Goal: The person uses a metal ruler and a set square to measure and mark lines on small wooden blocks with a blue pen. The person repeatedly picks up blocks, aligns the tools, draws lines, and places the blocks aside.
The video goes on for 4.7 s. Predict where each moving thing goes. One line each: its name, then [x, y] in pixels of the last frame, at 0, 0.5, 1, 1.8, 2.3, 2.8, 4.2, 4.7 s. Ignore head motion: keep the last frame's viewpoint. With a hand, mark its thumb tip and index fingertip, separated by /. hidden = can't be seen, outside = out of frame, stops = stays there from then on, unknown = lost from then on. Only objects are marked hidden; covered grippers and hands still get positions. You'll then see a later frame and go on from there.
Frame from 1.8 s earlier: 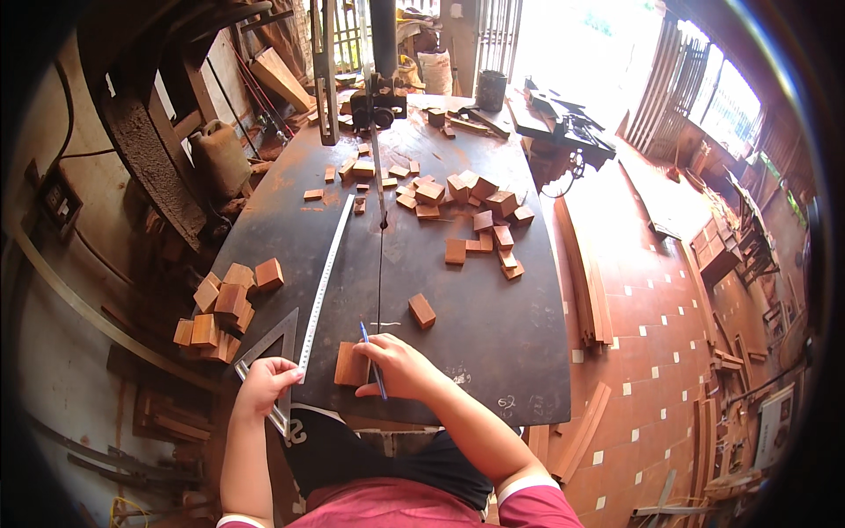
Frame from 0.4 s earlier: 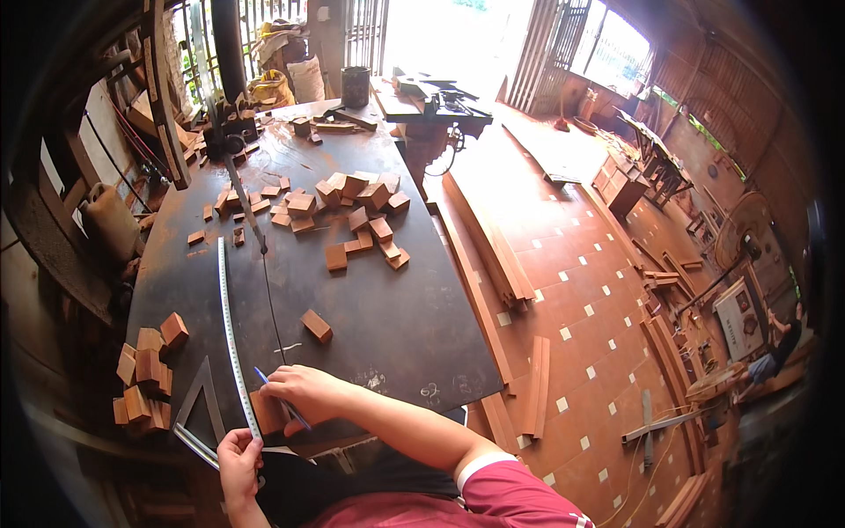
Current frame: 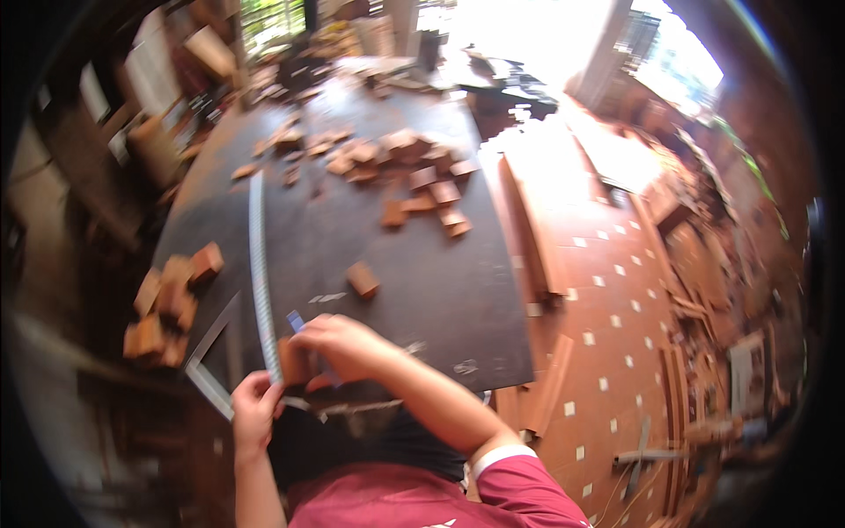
long metal ruler: [259, 280] [267, 274] [276, 272] [270, 271] [267, 271] [270, 276] stops
blue pen: [312, 346] [325, 350] [326, 348] [337, 358] [336, 367] [335, 365] [338, 354] [336, 358]
left hand: [281, 381]/[279, 376] [290, 379]/[289, 370] [294, 385]/[290, 369] stops
right hand: [319, 384]/[300, 343] [320, 382]/[303, 341] [321, 384]/[303, 340] [315, 359]/[306, 350] [307, 372]/[316, 367] [307, 371]/[317, 366] [311, 356]/[320, 354] [309, 359]/[319, 355]

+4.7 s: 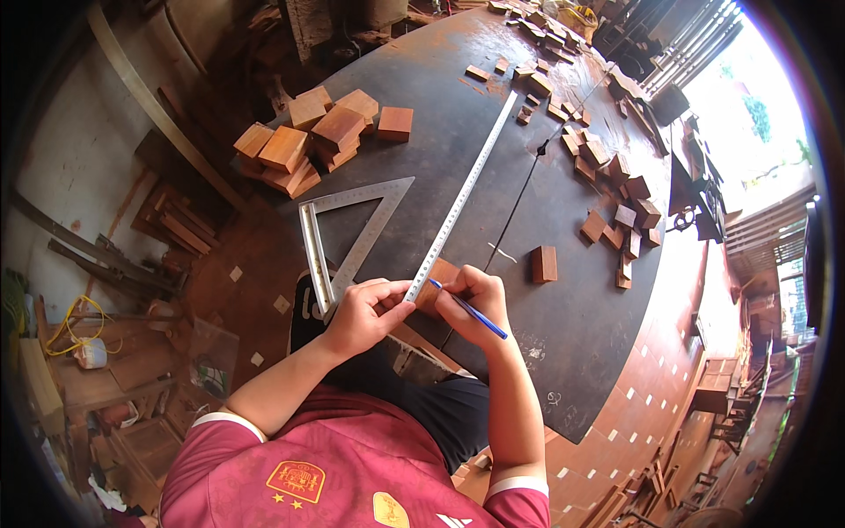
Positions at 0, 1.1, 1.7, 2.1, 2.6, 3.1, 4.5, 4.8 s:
long metal ruler: [465, 191] [468, 172] stops
metal triangular set square: [347, 234] [345, 235] [379, 266] [391, 280] stops
blue pen: [469, 309] [471, 299] [475, 293] [484, 294] [478, 301] stops
rectangular wooden block: [436, 286] [441, 303] [444, 291] stops
left hand: [412, 305]/[413, 284] [315, 259]/[321, 267] [367, 324]/[373, 310] [386, 337]/[387, 325] [391, 338]/[388, 328] stops
right hand: [441, 291]/[453, 293] [439, 325]/[456, 268] [435, 306]/[467, 262] [460, 281]/[473, 263] [458, 280]/[462, 276] [451, 283]/[459, 287] stops

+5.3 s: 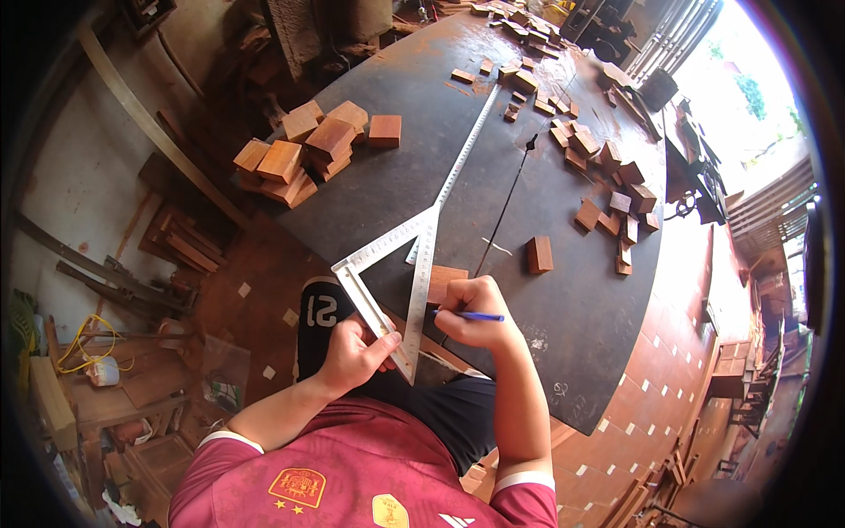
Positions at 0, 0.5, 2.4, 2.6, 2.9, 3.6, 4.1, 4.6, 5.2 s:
metal triangular set square: [395, 284] [407, 283] [409, 285] [410, 285] [409, 285] [353, 255] [352, 245] stops
blue pen: [470, 315] [502, 290] [486, 292] [487, 293] [484, 315] [527, 273] [485, 294] hidden hidden
left hand: [396, 336]/[392, 331] [408, 336]/[405, 329] [412, 340]/[409, 330] [413, 340]/[409, 330] [412, 339]/[408, 330] [337, 297]/[333, 291] [307, 264]/[312, 261] [326, 328]/[315, 300] [326, 336]/[311, 303]
right hand: [443, 307]/[455, 309] [475, 275]/[478, 279] [459, 277]/[463, 280] [459, 277]/[464, 281] [457, 317]/[466, 319] [505, 253]/[508, 249] [472, 277]/[474, 259] [292, 230]/[283, 211] [246, 243]/[239, 228]

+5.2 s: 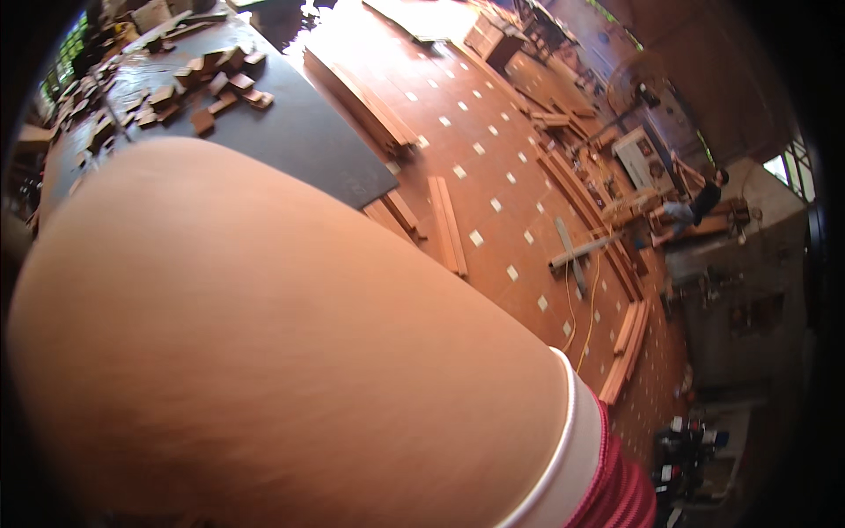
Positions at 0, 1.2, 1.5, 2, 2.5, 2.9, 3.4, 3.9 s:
long metal ruler: [113, 233] [113, 233] [113, 233] [113, 233] [113, 233] [113, 229] [107, 257] [102, 272]
blue pen: hidden [265, 196] [232, 188] [183, 205] [186, 274] [182, 261] [185, 277] [187, 285]
rectangular wooden block: [172, 291] [172, 291] [172, 291] [172, 291] [174, 293] [166, 284] [171, 311] [177, 320]
left hand: [239, 412]/[209, 414] [256, 425]/[225, 438] [251, 424]/[218, 435] [153, 384]/[137, 377] [149, 300]/[144, 311] [157, 303]/[154, 316] [167, 330]/[171, 335] [165, 334]/[170, 337]
right hand: [99, 438]/[93, 439] [237, 205]/[237, 202] [206, 198]/[211, 195] [166, 241]/[171, 218] [186, 316]/[180, 272] [194, 291]/[168, 265] [204, 309]/[172, 288] [209, 315]/[176, 299]

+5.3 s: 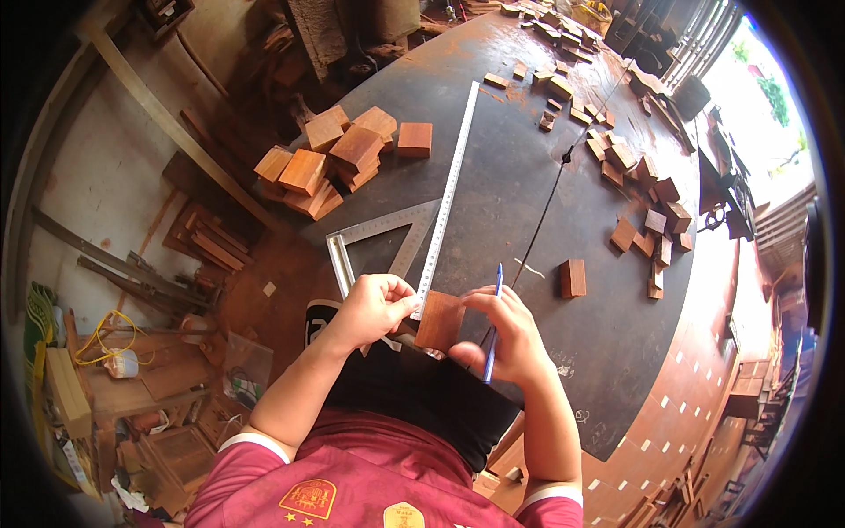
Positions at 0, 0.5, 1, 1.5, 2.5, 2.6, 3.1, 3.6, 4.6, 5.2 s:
long metal ruler: [450, 193] [449, 191] [451, 189] [449, 191] [452, 191] [452, 191] [450, 191] [482, 172] stops
metal triangular set square: [378, 253] [378, 253] [378, 253] [378, 253] [378, 253] [378, 253] [378, 253] [378, 253] [383, 278] [413, 290]
blue pen: [494, 323] [479, 334] [473, 333] [474, 332] [472, 330] [472, 330] [471, 331] [488, 313] [473, 307] [508, 312]
rectangular wooden block: [440, 322] [437, 322] [437, 322] [437, 322] [437, 322] [437, 322] [437, 322] [437, 322] [445, 311] [435, 294]
left hand: [418, 298]/[415, 301] [420, 298]/[418, 302] [421, 296]/[418, 300] [422, 296]/[418, 299] [422, 297]/[419, 301] [422, 297]/[419, 301] [421, 297]/[419, 301] [414, 235]/[400, 217] [363, 324]/[366, 324] [401, 330]/[400, 332]
right hand: [454, 345]/[467, 303] [451, 319]/[452, 316] [444, 317]/[462, 319] [445, 316]/[460, 319] [442, 315]/[458, 321] [443, 314]/[459, 320] [445, 315]/[458, 321] [455, 321]/[474, 286] [451, 331]/[463, 283] [485, 293]/[489, 286]

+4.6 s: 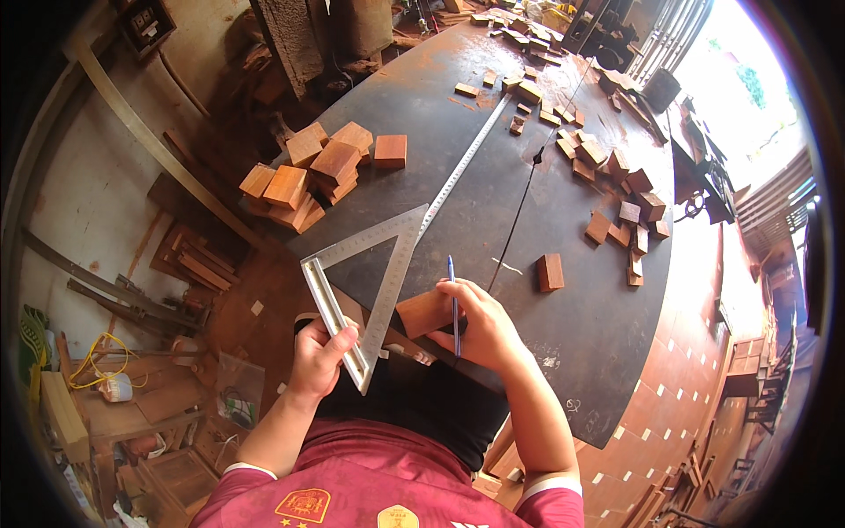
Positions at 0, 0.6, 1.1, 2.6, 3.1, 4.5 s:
metal triangular set square: [366, 284] [398, 293] [398, 294] [398, 294] [356, 260] [360, 241]
blue pen: [454, 306] [489, 309] [482, 317] [462, 348] [502, 312] [481, 296]
rectangular wooden block: [428, 312] [416, 296] [416, 296] [416, 296] [416, 296] [411, 284]
left hand: [350, 329]/[352, 329] [386, 333]/[386, 336] [384, 335]/[384, 339] [385, 335]/[383, 339] [332, 281]/[335, 295] [384, 305]/[382, 280]
right hand: [435, 331]/[443, 283] [465, 292]/[468, 285] [461, 305]/[464, 301] [444, 346]/[449, 345] [478, 298]/[483, 298] [460, 298]/[473, 269]

